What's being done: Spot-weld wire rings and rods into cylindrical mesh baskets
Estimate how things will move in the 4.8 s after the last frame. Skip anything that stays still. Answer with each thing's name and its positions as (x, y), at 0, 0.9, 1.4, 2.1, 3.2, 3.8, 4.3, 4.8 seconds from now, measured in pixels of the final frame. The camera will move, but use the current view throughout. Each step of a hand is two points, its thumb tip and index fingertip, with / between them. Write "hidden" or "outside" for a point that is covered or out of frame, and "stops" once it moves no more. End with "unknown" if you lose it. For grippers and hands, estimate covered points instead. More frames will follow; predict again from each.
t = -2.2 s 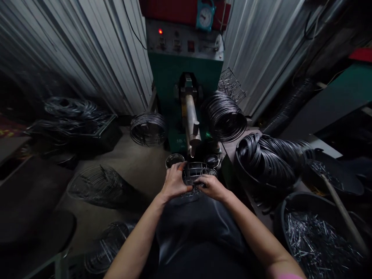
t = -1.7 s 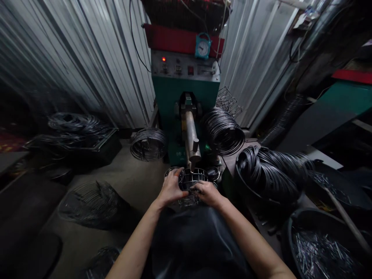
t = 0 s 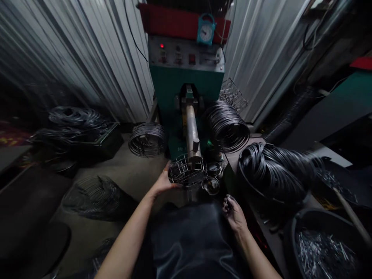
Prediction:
round wire mesh basket: hidden (195, 196) (193, 194) (190, 184) (188, 171) (183, 172) (191, 194) (194, 193)
bunch of short metal rods: (227, 205) (201, 199) hidden hidden (225, 212) (220, 217) (201, 197) hidden
right hand: (226, 200)/(226, 199) (200, 201)/(195, 198) (197, 204)/(193, 200) (194, 187)/(190, 185) (226, 206)/(225, 204) (216, 212)/(215, 210) (202, 206)/(199, 202) (196, 206)/(190, 199)

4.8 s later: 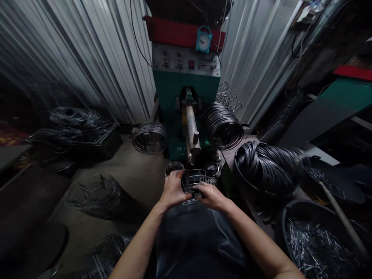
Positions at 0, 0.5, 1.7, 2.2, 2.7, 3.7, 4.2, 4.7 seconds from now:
round wire mesh basket: (194, 184) (192, 177) (191, 171) (189, 168) (183, 157) (70, 272) (75, 268) (102, 262)
round wire mesh basket: hidden hidden hidden hidden hidden (167, 190) (161, 193) (179, 234)
bunch of short metal rods: hidden hidden (206, 208) (210, 196) hidden hidden hidden hidden
left hand: (188, 193)/(187, 170) (187, 183)/(185, 163) (188, 172)/(184, 155) (189, 166)/(182, 151) (183, 146)/(180, 149) (72, 255)/(80, 250) (104, 272)/(109, 272) (144, 215)/(156, 202)
right hand: (196, 196)/(190, 190) (196, 185)/(190, 182) (202, 204)/(200, 206) (204, 192)/(203, 194) unknown

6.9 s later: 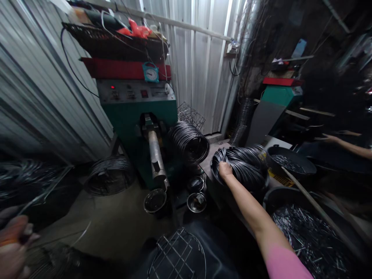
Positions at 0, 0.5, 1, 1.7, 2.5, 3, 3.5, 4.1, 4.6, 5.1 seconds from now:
round wire mesh basket: (177, 260) (177, 260) (177, 275) outside (178, 276) (177, 274) (177, 276) outside (177, 278) outside
thin wire ring: hidden hidden (196, 207) outside (178, 276) (177, 274) (178, 276) outside stops
bunch of short metal rods: hidden hidden hidden hidden (201, 238) (203, 244) (203, 248) (206, 246) (202, 246) (205, 250)
right hand: (218, 167)/(219, 167) (229, 158)/(228, 158) (204, 204)/(200, 192) (182, 232)/(177, 231) (195, 243)/(192, 236) (197, 253)/(193, 240) (199, 254)/(194, 244) (198, 248)/(195, 239) (197, 248)/(192, 241) (197, 252)/(194, 242)

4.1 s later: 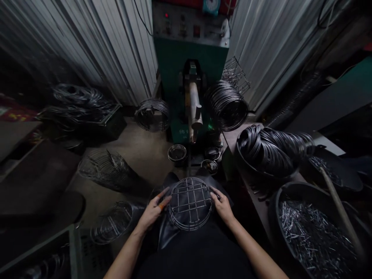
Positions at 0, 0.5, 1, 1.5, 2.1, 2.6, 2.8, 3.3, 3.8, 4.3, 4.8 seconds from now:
thin wire ring: (158, 206) (162, 201) (159, 211) hidden hidden hidden (131, 194) (178, 179) (186, 175) (189, 199) (190, 201)
bunch of short metal rods: (216, 195) (213, 193) (215, 197) (222, 188) (209, 197) (210, 200) (221, 195) (204, 194) (210, 191) stops
left hand: (170, 197)/(169, 189) (174, 197)/(174, 190) (180, 220)/(170, 191) (164, 206)/(160, 183) (171, 197)/(165, 184) (172, 205)/(164, 190) (134, 186)/(129, 181) (161, 182)/(160, 196) (161, 186)/(166, 191) (173, 197)/(170, 188) (173, 201)/(173, 193)
right hand: (210, 193)/(208, 187) (209, 192)/(206, 187) (209, 195)/(207, 189) (214, 188)/(212, 184) (203, 194)/(201, 200) (203, 196)/(203, 202) (213, 189)/(210, 192) (195, 191)/(193, 189) (202, 189)/(196, 191) (207, 190)/(203, 183) (206, 191)/(203, 185)

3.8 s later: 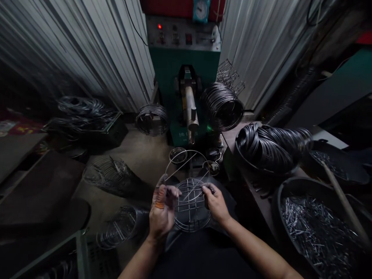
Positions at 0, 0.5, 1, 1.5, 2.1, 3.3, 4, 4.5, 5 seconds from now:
round wire mesh basket: (191, 205) (190, 204) (192, 203) (191, 203) (191, 204) (192, 201) (190, 214) (190, 177) (194, 182)
thin wire ring: (186, 175) (190, 199) (192, 201) (191, 201) (191, 201) (192, 201) (189, 211) hidden hidden
bunch of short metal rods: (210, 190) (212, 191) (214, 190) (215, 195) (216, 191) (221, 182) (226, 182) (226, 185) (203, 179)
left hand: (162, 186)/(167, 191) (175, 197)/(172, 189) (175, 202)/(175, 194) (184, 219)/(174, 193) (183, 220)/(174, 191) (187, 183)/(194, 177) (187, 203)/(191, 182) (182, 182)/(180, 162) (186, 188)/(192, 171)
right hand: (202, 188)/(197, 191) (208, 189)/(204, 182) (207, 191)/(204, 185) (208, 196)/(206, 188) (209, 191)/(207, 185) (221, 178)/(221, 176) (227, 176)/(226, 175) (219, 184)/(217, 181) (202, 183)/(198, 181)

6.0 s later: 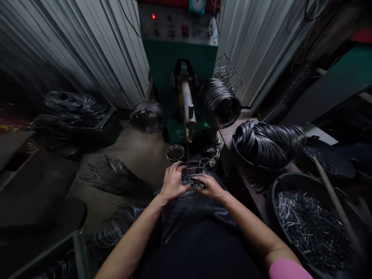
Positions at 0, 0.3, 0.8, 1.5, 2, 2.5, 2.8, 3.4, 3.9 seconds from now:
round wire mesh basket: (193, 177) (192, 165) (192, 157) (190, 153) (190, 150) (189, 146) (190, 153) (190, 155) (186, 156)
bunch of short metal rods: (198, 184) (197, 171) (196, 163) (195, 153) hidden hidden hidden (217, 162) (227, 172)
left hand: (188, 184)/(186, 167) (185, 171)/(184, 156) (186, 162)/(184, 149) (187, 154)/(185, 142) (188, 149)/(184, 137) (189, 143)/(183, 133) (188, 153)/(184, 141) (186, 157)/(180, 142) (180, 162)/(171, 151)
right hand: (195, 188)/(190, 179) (193, 172)/(189, 170) (193, 163)/(190, 162) (194, 153)/(190, 153) (195, 147)/(193, 144) (196, 141)/(196, 143) (198, 151)/(197, 152) (215, 162)/(214, 159) (227, 165)/(228, 165)

